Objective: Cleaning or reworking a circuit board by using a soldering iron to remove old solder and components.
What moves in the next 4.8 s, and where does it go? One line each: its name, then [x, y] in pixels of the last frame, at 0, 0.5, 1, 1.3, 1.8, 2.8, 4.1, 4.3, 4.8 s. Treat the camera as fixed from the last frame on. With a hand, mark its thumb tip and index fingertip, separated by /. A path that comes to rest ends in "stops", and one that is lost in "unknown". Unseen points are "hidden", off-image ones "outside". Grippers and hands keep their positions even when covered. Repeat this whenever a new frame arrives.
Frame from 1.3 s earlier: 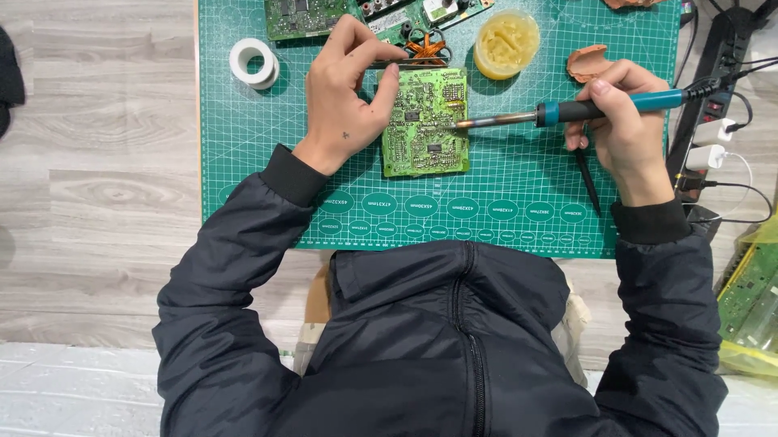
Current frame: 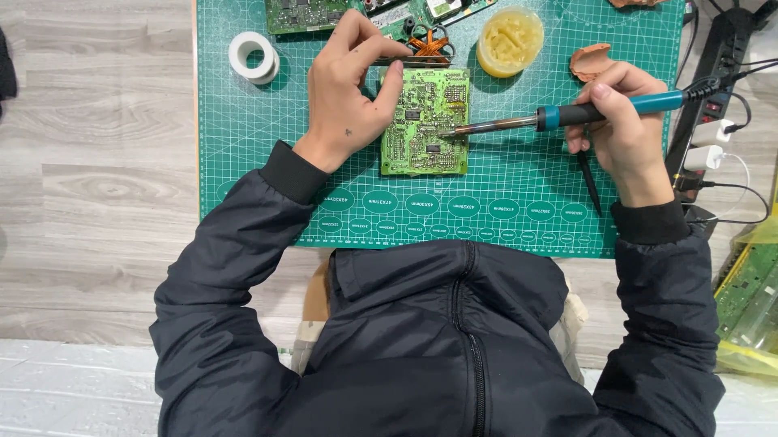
right hand: [595, 87]/[593, 99] [590, 92]/[589, 101] [586, 93]/[586, 101] stops

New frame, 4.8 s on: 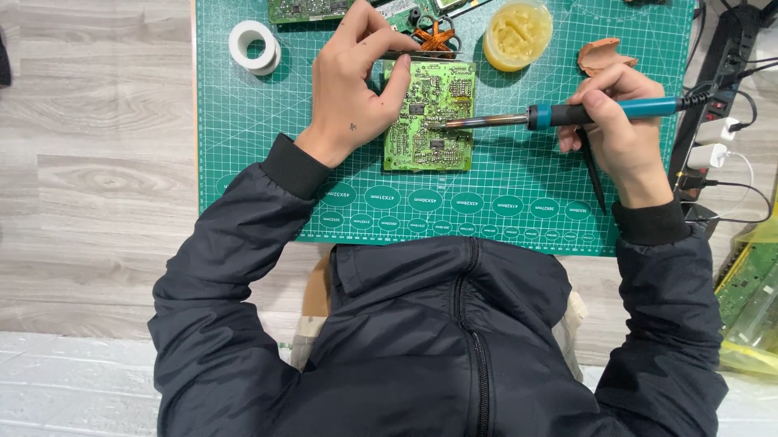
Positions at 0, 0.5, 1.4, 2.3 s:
teal and black soldering iron: [560, 114] [561, 114] [581, 113] [576, 110]
right hand: [586, 95]/[586, 100] [584, 95]/[585, 99] [612, 88]/[613, 95] [605, 88]/[608, 94]

